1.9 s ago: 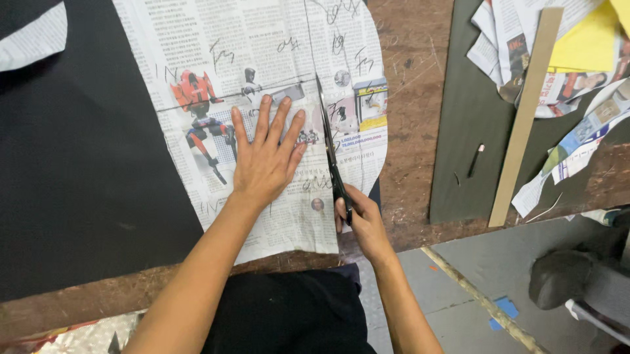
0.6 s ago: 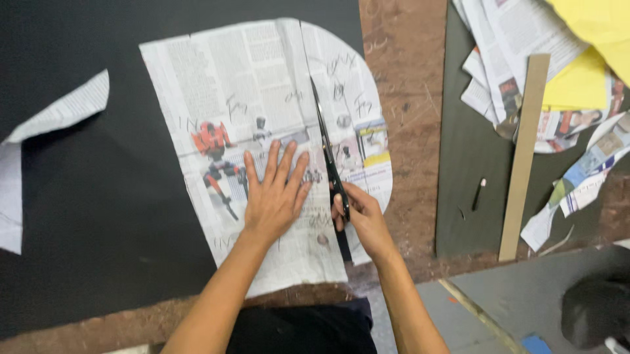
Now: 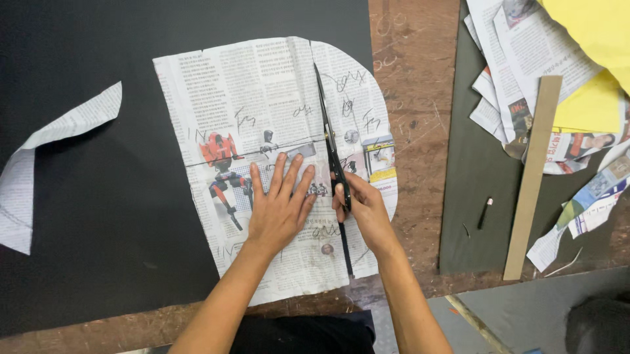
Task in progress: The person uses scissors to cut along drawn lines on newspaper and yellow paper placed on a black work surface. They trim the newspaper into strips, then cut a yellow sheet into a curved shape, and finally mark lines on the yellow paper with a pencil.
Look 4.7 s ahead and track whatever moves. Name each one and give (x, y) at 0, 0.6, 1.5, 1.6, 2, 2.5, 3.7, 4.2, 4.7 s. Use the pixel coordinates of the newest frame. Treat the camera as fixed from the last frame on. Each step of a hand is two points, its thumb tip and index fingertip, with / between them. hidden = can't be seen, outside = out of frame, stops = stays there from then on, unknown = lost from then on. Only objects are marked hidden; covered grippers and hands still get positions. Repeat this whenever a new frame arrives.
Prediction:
black scissors: (332, 149) (327, 132) (437, 213) (443, 211) (396, 258) (389, 276) (380, 265) stops
large newspaper pattern piece: (251, 165) (249, 166) (187, 181) (189, 174) (215, 188) stops
narrow tapered newspaper piece: hidden (365, 149) (365, 149) (365, 149) (368, 123) (344, 128) (340, 134) stops
left hand: (313, 197)/(310, 168) (313, 196)/(310, 168) (247, 191)/(236, 159) (262, 193)/(254, 161) (379, 200)/(389, 167) (388, 187)/(387, 152) (385, 193)/(374, 154) stops
right hand: (337, 187)/(329, 179) (332, 168)/(325, 161) (432, 239)/(424, 226) (432, 248)/(422, 234) (392, 298)/(384, 278) (404, 320)/(379, 300) (381, 306)/(365, 285) (380, 302)/(364, 282) (379, 300)/(366, 282)

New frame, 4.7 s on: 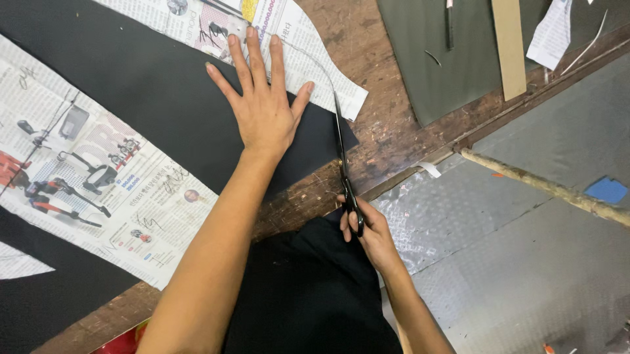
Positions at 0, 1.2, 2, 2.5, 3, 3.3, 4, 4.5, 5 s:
black scissors: (344, 171) (368, 149) (372, 133) (376, 119) (372, 118) (372, 138) (359, 149) (344, 168) (344, 173)
narrow tapered newspaper piece: (215, 31) (225, 35) (224, 36) (225, 34) (217, 34) (217, 34) (199, 34) (214, 60) (214, 61)
left hand: (312, 85)/(273, 38) (316, 87)/(279, 41) (318, 98)/(277, 50) (319, 106)/(274, 56) (298, 99)/(255, 63) (275, 112)/(248, 99) (272, 97)/(233, 61) (276, 123)/(246, 91) (275, 125)/(242, 93)
right hand: (349, 213)/(338, 198) (383, 184)/(371, 173) (398, 165)/(385, 154) (401, 153)/(388, 139) (401, 150)/(385, 136) (401, 169)/(384, 162) (390, 180)/(374, 174) (376, 200)/(360, 197) (371, 206)/(359, 202)

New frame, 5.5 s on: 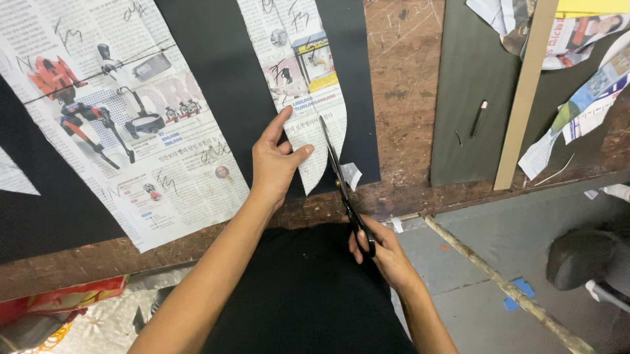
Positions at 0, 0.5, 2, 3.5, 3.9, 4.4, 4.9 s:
black scissors: (344, 192) (341, 187) (335, 159) (331, 164) (330, 168) (336, 167) (344, 165)
narrow tapered newspaper piece: (287, 75) (291, 87) (295, 93) (298, 124) (293, 114) (294, 113) (298, 115)
left hand: (311, 149)/(289, 108) (313, 158)/(292, 117) (302, 135)/(277, 96) (300, 140)/(281, 86) (288, 91)/(273, 39) (298, 103)/(283, 35) (302, 116)/(287, 37)
right hand: (356, 231)/(342, 220) (351, 226)/(341, 216) (345, 203)/(334, 190) (339, 202)/(329, 191) (340, 210)/(329, 195) (344, 209)/(334, 193) (353, 211)/(339, 192)

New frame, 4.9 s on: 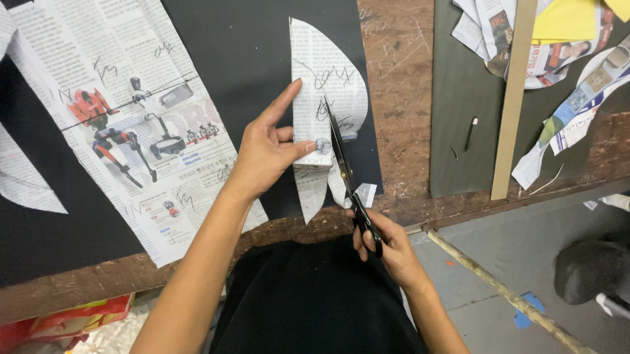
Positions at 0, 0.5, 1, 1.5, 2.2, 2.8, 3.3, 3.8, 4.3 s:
black scissors: (350, 189) (356, 190) (363, 185) (363, 184) (359, 170) (388, 112) (388, 87) stops
narrow tapered newspaper piece: (312, 148) (314, 154) (309, 156) (294, 159) (283, 165) (182, 127) (117, 194) (82, 224) (12, 242)
twisted crescent newspaper piece: (15, 169) (15, 169) (15, 169) (15, 169) (15, 169) (15, 169) (15, 169) outside (10, 211)
left hand: (313, 147)/(299, 81) (316, 156)/(306, 87) (308, 168)/(309, 98) (297, 174)/(306, 106) (281, 179)/(293, 113) (218, 153)/(151, 74) (87, 131)/outside (37, 127)/(37, 109) (116, 164)/(155, 142)
right hand: (360, 232)/(346, 213) (365, 230)/(353, 211) (375, 231)/(363, 209) (379, 227)/(366, 206) (379, 214)/(368, 196) (380, 153)/(395, 130) (212, 205)/(209, 185) (197, 201)/(200, 164) (163, 202)/(178, 136)

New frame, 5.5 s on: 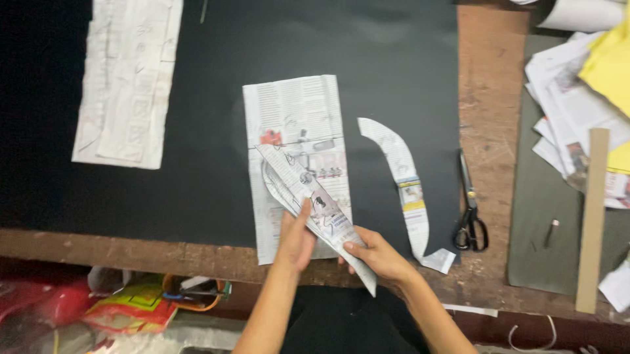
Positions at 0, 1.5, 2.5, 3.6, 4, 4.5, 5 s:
large newspaper pattern piece: (298, 165) (273, 161) (189, 78) (111, 57) (89, 47) (82, 71) (82, 71)
narrow tapered newspaper piece: (323, 208) (52, 68) (52, 68) hidden hidden hidden hidden
curved newspaper strip with yellow patch: (411, 193) (411, 193) (411, 193) (411, 193) (411, 193) (411, 193) (367, 195)
twisted crescent newspaper piece: (290, 197) (44, 44) (44, 44) hidden hidden hidden hidden
left hand: (305, 196)/(301, 181) (216, 152)/(205, 128) (142, 115)/(127, 84) (104, 44)/(91, 23) (69, 50)/(47, 26) (206, 217)/(213, 196) (302, 198)/(306, 178)
right hand: (345, 246)/(340, 243) (307, 159)/(319, 163) (201, 28)/(200, 14) (111, 22)/outside (145, 18)/outside (346, 179)/(381, 177) (358, 187)/(375, 184)

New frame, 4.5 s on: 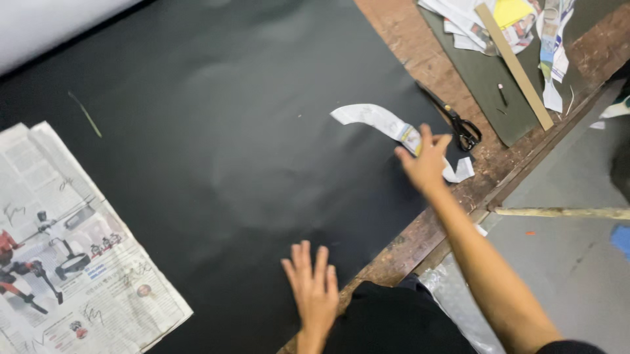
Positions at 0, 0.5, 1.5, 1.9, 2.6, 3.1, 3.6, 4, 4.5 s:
curved newspaper strip with yellow patch: (409, 140) (419, 149) (493, 171) (478, 174) (560, 108) outside outside outside outside
left hand: (327, 265)/(318, 244) (389, 185)/(369, 171) (511, 181)/(499, 147) (452, 189)/(438, 191) (582, 103)/(570, 93) (569, 17)/(565, 4) (501, 68)/(495, 59) (496, 73)/(490, 64) (573, 15)/outside
right hand: (392, 149)/(416, 128) (408, 148)/(414, 137) (493, 181)/(485, 171) (529, 167)/(515, 161) (575, 119)/(554, 103) outside outside outside outside

